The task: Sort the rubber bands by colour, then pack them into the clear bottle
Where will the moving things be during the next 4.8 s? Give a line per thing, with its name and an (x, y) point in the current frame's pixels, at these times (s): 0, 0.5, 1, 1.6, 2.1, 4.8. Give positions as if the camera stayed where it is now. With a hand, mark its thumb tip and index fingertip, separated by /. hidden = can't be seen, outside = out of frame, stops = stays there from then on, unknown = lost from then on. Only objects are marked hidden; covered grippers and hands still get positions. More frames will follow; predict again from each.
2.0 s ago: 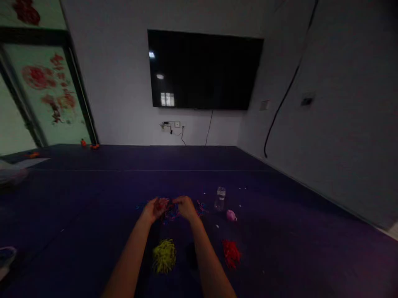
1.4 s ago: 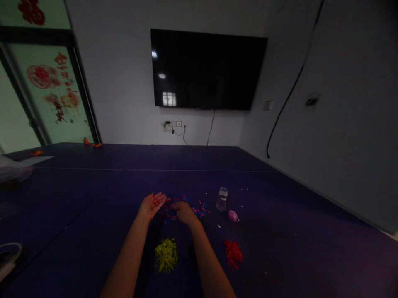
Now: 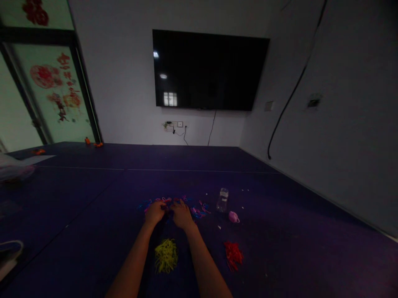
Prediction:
left hand: (167, 210)/(168, 208) (159, 211)/(161, 213) unknown

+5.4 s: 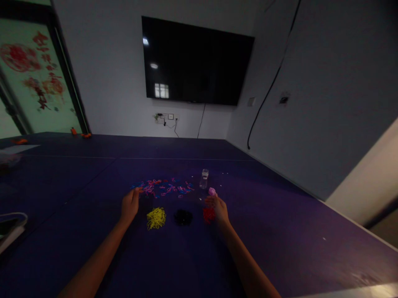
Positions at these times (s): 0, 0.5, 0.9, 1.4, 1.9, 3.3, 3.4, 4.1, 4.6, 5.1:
single red rubber band: hidden hidden hidden hidden hidden hidden (173, 179) (175, 178) (199, 190) (210, 205)
left hand: (137, 188)/(144, 191) (134, 193)/(140, 196) (135, 193)/(141, 197) (142, 173)/(147, 176) (140, 160)/(142, 164) (169, 176)/(168, 180) (173, 178)/(171, 184) (171, 179)/(175, 182) (166, 175)/(167, 179) (155, 183)/(154, 187)
right hand: (215, 194)/(208, 199) (204, 205)/(201, 211) (213, 201)/(207, 200) (200, 189)/(197, 189) (192, 191)/(190, 190) (182, 180)/(180, 183) (179, 180)/(178, 183) (178, 178)/(175, 182) (201, 191)/(200, 193) (213, 202)/(213, 203)

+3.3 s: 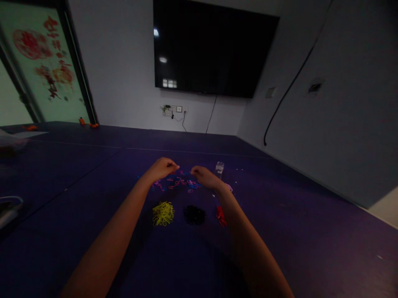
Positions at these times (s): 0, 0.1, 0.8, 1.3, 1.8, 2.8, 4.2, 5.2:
single red rubber band: hidden (184, 170) (185, 169) (212, 186) (226, 203) hidden hidden hidden
left hand: (179, 167)/(177, 171) (184, 169)/(181, 176) (181, 170)/(185, 174) (174, 166)/(176, 171) (161, 175)/(160, 180) (159, 175)/(162, 174) (153, 178)/(156, 179) (147, 176)/(150, 175)
right hand: (192, 173)/(190, 176) (190, 172)/(188, 175) (189, 169)/(186, 174) (215, 187)/(214, 189) (230, 201)/(229, 201) (224, 172)/(222, 175) unknown

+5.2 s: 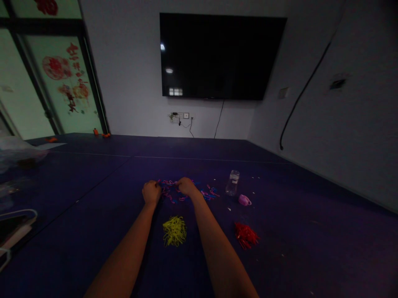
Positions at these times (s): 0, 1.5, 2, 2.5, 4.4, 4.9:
left hand: (156, 186)/(159, 185) (160, 184)/(163, 183) (170, 188)/(173, 188) (169, 189)/(172, 190) (169, 184)/(169, 187) (175, 181)/(178, 179)
right hand: (180, 189)/(175, 188) (183, 174)/(184, 176) (186, 175)/(183, 179) (178, 190)/(178, 188) unknown

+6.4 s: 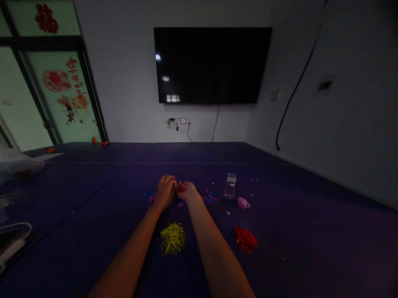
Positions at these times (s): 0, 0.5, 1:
left hand: (175, 186)/(177, 187) (165, 187)/(166, 187) unknown

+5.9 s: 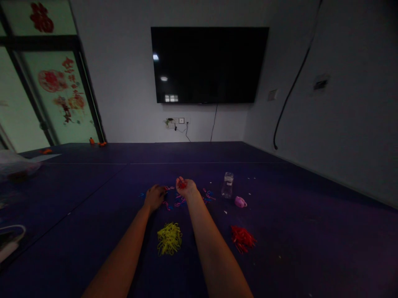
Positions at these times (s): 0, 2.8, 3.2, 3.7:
left hand: (165, 192)/(169, 192) (176, 195)/(179, 192) stops

